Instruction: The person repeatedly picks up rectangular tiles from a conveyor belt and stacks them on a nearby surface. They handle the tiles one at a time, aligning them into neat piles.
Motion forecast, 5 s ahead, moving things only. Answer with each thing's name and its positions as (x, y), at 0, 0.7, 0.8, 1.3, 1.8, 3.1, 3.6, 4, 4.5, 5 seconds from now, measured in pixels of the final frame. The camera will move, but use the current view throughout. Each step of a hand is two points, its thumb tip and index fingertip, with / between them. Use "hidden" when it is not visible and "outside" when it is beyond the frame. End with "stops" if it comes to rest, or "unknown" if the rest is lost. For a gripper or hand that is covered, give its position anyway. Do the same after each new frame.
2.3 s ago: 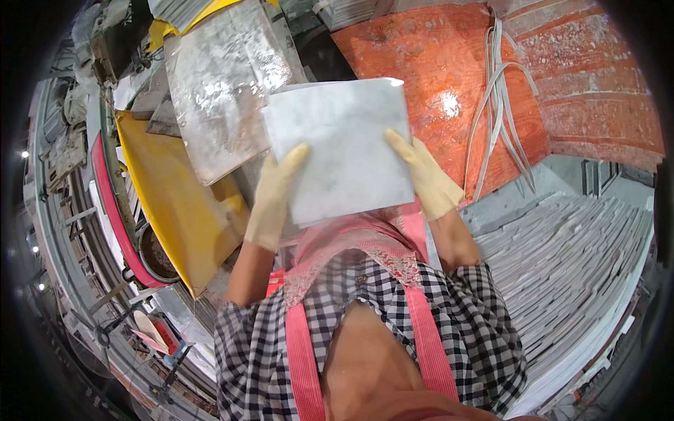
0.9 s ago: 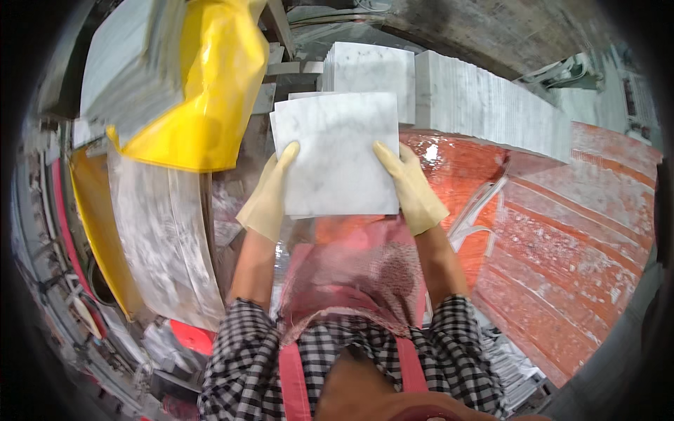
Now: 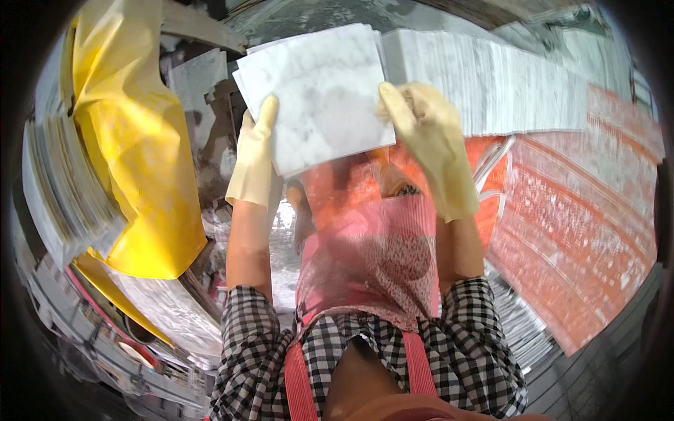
small stack of white marble tiles: (316, 99) (344, 94) (346, 93) (374, 93) (370, 155) (303, 146) (339, 132) (348, 138) (321, 148) (354, 117)
left hand: (274, 95)/(268, 97) (301, 105)/(272, 110) (286, 125)/(250, 125) (392, 45)/(353, 38) (371, 4)/outside (310, 159)/(311, 148) (329, 164)/(307, 139) (302, 169)/(303, 151) (305, 158)/(316, 144) (313, 131)/(334, 134)
right hand: (375, 96)/(387, 113) (366, 136)/(339, 138) (370, 137)/(343, 128) (352, 143)/(355, 111) (400, 149)/(385, 147) (269, 65)/(264, 53) (288, 81)/(308, 68) (254, 63)/(277, 59) (231, 85)/(259, 67) (308, 58)/(289, 38)

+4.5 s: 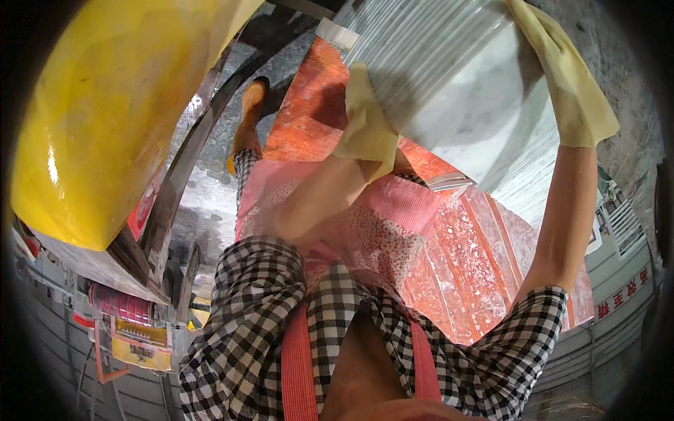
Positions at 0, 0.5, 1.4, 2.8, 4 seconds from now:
small stack of white marble tiles: (476, 111) (482, 98) (458, 54) stops
left hand: (365, 74)/(381, 69) (379, 53)/(388, 69) outside outside outside
right hand: outside (502, 25)/outside (406, 91)/(390, 81) (396, 88)/(395, 56) (441, 123)/(425, 115)

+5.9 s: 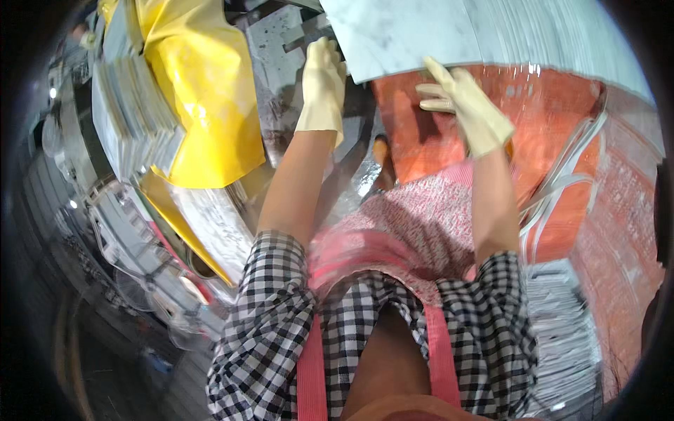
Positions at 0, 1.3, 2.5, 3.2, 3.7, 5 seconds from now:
small stack of white marble tiles: (398, 32) (399, 22) (407, 17) (399, 22) (391, 23) (414, 19)
left hand: (313, 44)/(330, 36) outside outside outside outside outside
right hand: (435, 61)/(429, 71) (456, 72)/(437, 81) (459, 63)/(448, 77) (438, 47)/(446, 69) (414, 100)/(428, 95) (450, 63)/(437, 79)

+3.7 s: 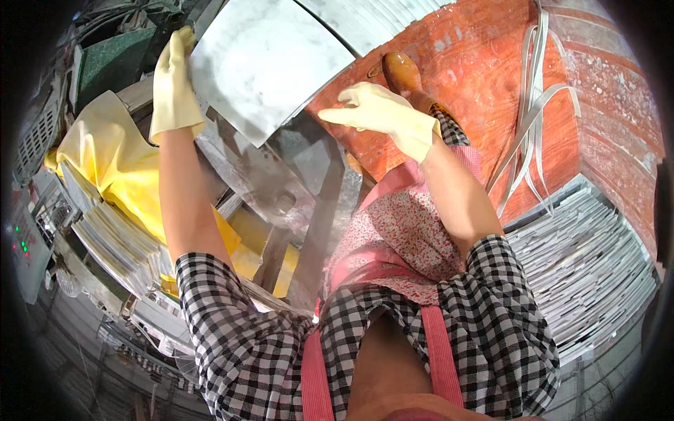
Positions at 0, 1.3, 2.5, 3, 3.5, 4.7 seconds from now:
small stack of white marble tiles: (269, 65) (278, 55) outside stops
left hand: (187, 29)/(194, 25) (196, 35)/(197, 33) outside (229, 66)/(221, 50) (300, 156)/(309, 140) (408, 93)/(411, 97)
right hand: (325, 127)/(346, 106) (330, 74)/(338, 91) (448, 16)/(427, 9) (518, 44)/(518, 34) (515, 194)/(510, 197) (513, 19)/(524, 11)

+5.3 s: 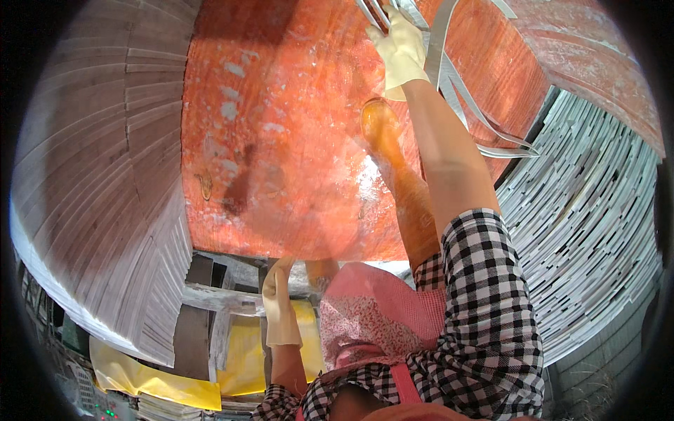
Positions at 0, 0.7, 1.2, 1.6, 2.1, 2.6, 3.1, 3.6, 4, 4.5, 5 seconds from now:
pair of long white foam strips: (438, 37) (425, 89) (510, 144) (440, 79) (451, 64) (480, 67) (494, 415) outside outside outside outside
left hand: (278, 269)/(286, 259) (283, 271)/(289, 263) (285, 267)/(291, 260) (280, 268)/(286, 260) (293, 273)/(301, 266) (298, 285)/(301, 271) (257, 375)/(252, 358) outside outside outside outside
right hand: (371, 26)/(383, 11) (418, 118)/(431, 118) (511, 122)/(514, 124) (441, 83)/(448, 85) (415, 62)/(417, 58) (475, 101)/(470, 83) outside/(556, 418) unknown

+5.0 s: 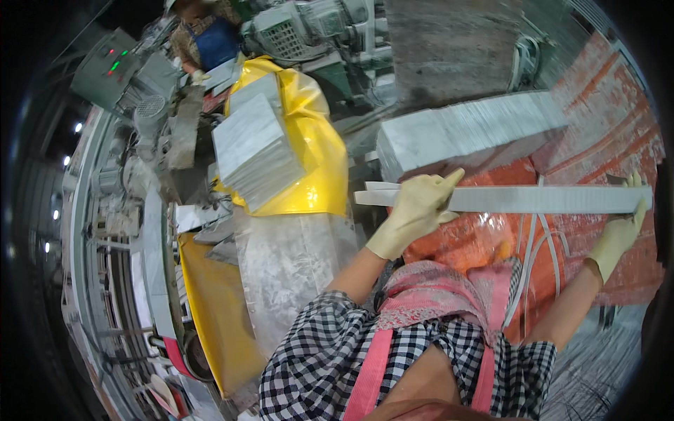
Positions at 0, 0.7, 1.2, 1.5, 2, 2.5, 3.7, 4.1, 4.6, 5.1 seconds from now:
pair of long white foam strips: (537, 199) (517, 140) (490, 152) (483, 141) (489, 140) (483, 143) (467, 140) (491, 143) (491, 142) (480, 140)
left hand: (451, 216)/(462, 170) (427, 164)/(433, 134) (424, 171)/(420, 152) (419, 151)/(410, 135) (442, 142)/(431, 133) (436, 144)/(437, 120) (464, 153)/(469, 137) (469, 162)/(472, 149) (458, 141)/(460, 133) (460, 143)/(461, 132)
right hand: (644, 195)/(637, 172) (595, 128)/(599, 118) (528, 150)/(526, 150) (522, 164)/(516, 162) (511, 161)/(512, 155) (485, 159)/(495, 143) (476, 151)/(486, 130) (479, 162)/(494, 142) (481, 161)/(495, 143) (480, 155)/(495, 134)

